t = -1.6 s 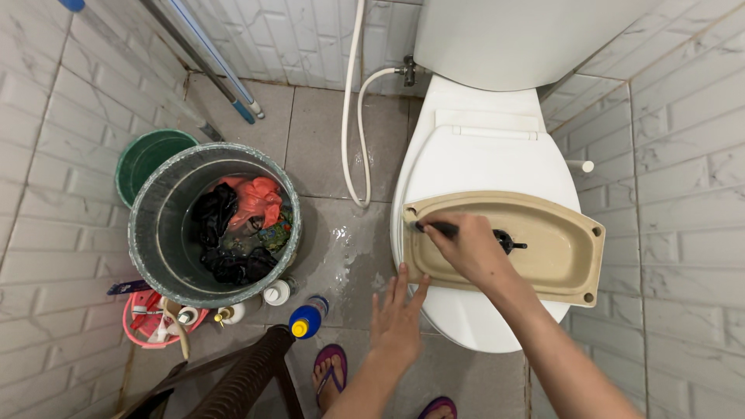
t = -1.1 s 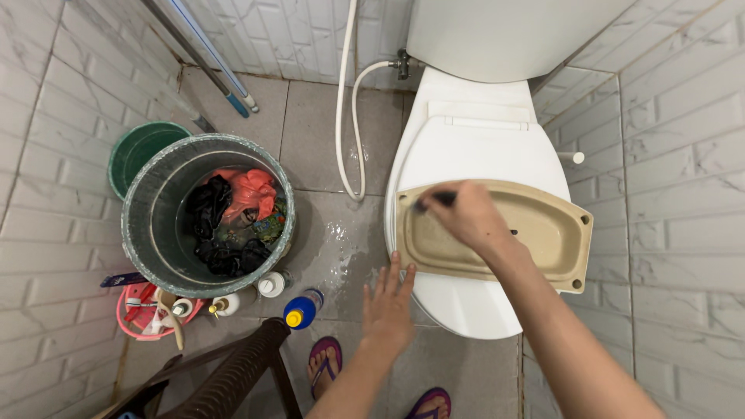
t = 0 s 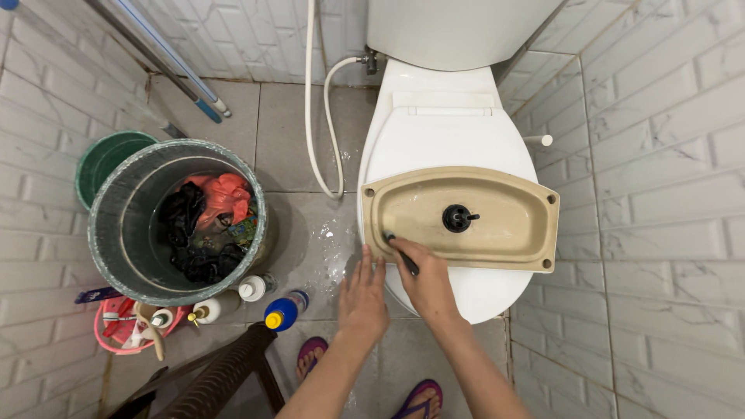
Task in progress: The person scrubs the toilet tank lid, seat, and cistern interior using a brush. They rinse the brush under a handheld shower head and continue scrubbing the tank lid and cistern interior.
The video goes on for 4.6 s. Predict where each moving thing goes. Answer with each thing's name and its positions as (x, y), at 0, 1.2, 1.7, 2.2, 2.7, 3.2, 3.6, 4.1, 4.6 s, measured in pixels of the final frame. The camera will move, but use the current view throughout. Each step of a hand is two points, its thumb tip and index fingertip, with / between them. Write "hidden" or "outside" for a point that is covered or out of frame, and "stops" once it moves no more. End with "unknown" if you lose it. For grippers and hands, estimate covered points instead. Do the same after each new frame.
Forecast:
black-handled brush: (403, 255) (447, 263) (483, 256) (520, 268) (511, 266) (522, 270) (533, 272) (534, 260) (539, 270)
left hand: (374, 309)/(380, 257) (372, 294)/(390, 243) (369, 293)/(390, 240) (367, 296)/(389, 241) (370, 296)/(388, 238) (430, 246)/(414, 211) (437, 224)/(417, 184) (444, 223)/(416, 181) (427, 218)/(415, 174)
right hand: (416, 245)/(415, 231) (448, 255)/(447, 244) (474, 252)/(474, 243) (509, 261)/(507, 254) (496, 256)/(504, 246) (500, 252)/(507, 244) (504, 254)/(509, 245) (502, 247)/(509, 235) (502, 252)/(503, 237)

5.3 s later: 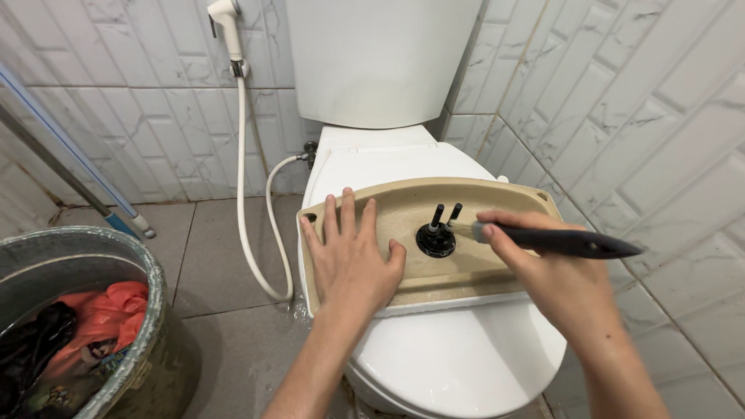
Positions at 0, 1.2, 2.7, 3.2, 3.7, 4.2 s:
beige toilet tank lid: (435, 244) (436, 245) (435, 247) (433, 261) (432, 269) (423, 272)
black-handled brush: (549, 241) (518, 260) (521, 271) (540, 268) (505, 269) (431, 221)
left hand: (393, 247)/(368, 199) (392, 245)/(366, 201) (387, 247)/(358, 195) (367, 241)/(343, 226) (368, 245)/(348, 236) (366, 251)/(347, 239)
right hand: (475, 236)/(475, 222) (479, 247)/(480, 233) (476, 258)/(480, 241) (492, 251)/(496, 236) (455, 263)/(454, 244) (395, 225)/(396, 206)

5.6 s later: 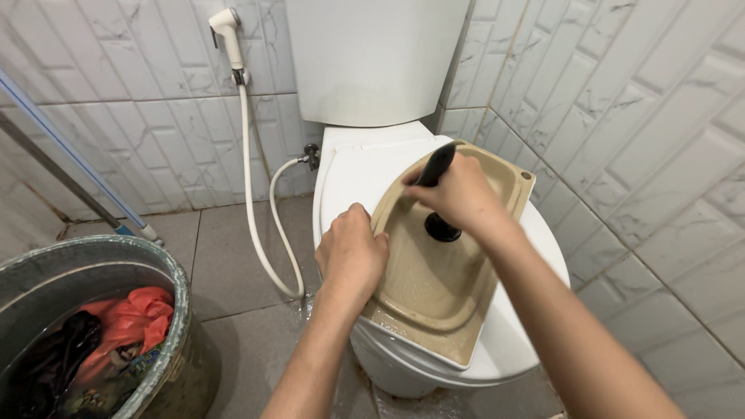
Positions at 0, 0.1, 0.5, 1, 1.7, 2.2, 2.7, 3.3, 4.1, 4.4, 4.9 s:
beige toilet tank lid: (441, 251) (440, 255) (444, 252) (444, 257) (457, 250) (461, 251) (460, 250) (458, 247) (459, 248) (456, 242) (452, 244)
black-handled brush: (433, 169) (424, 199) (503, 235) (471, 244) (552, 265) (573, 281) (564, 275) (522, 251) (504, 278) (486, 252) (473, 247)
left hand: (383, 237)/(363, 230) (383, 238)/(365, 229) (384, 241)/(362, 225) (397, 257)/(364, 224) (421, 251)/(381, 226) (444, 269)/(448, 255) (432, 247)/(425, 241) (402, 243)/(390, 204) (409, 236)/(391, 197) (407, 233)/(393, 198) (391, 237)/(394, 198)
right hand: (405, 202)/(405, 192) (403, 223)/(399, 212) (478, 239)/(474, 225) (440, 247)/(436, 229) (506, 263)/(507, 248) (520, 275)/(515, 257) (511, 272)/(508, 253) (482, 260)/(473, 239) (478, 273)/(470, 256) (451, 257)/(445, 239) (449, 250)/(448, 236)

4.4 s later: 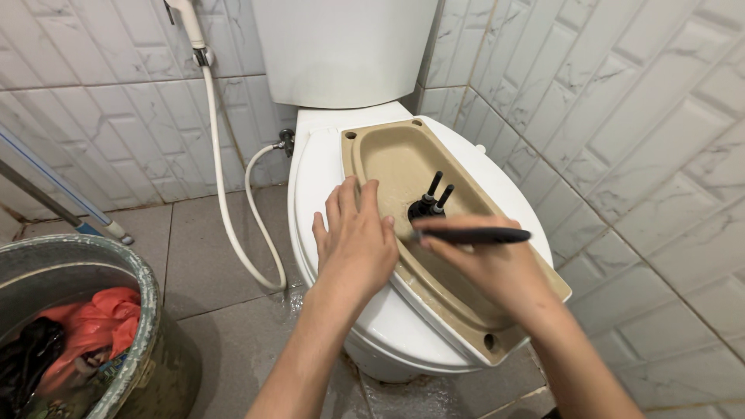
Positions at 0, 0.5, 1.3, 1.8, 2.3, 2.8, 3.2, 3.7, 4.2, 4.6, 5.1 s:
black-handled brush: (468, 235) (454, 231) (519, 244) (531, 238) (535, 250) (536, 248) (477, 232) (460, 223) (497, 236) (509, 235) (514, 233)
left hand: (386, 219)/(371, 182) (370, 224)/(371, 183) (389, 248)/(386, 225) (408, 261)/(381, 210) (423, 265)/(394, 216) (429, 274)/(387, 235) (416, 271)/(375, 239) (416, 271)/(375, 238) (420, 269)/(377, 241) stops
right hand: (432, 242)/(425, 223) (430, 235)/(429, 220) (478, 250)/(473, 235) (495, 244)/(493, 230) (489, 248)/(488, 234) (489, 247)/(489, 234) (439, 246)/(434, 229) (423, 231)/(422, 213) (457, 244)/(456, 231) (461, 244)/(457, 230) (463, 243)/(463, 229)

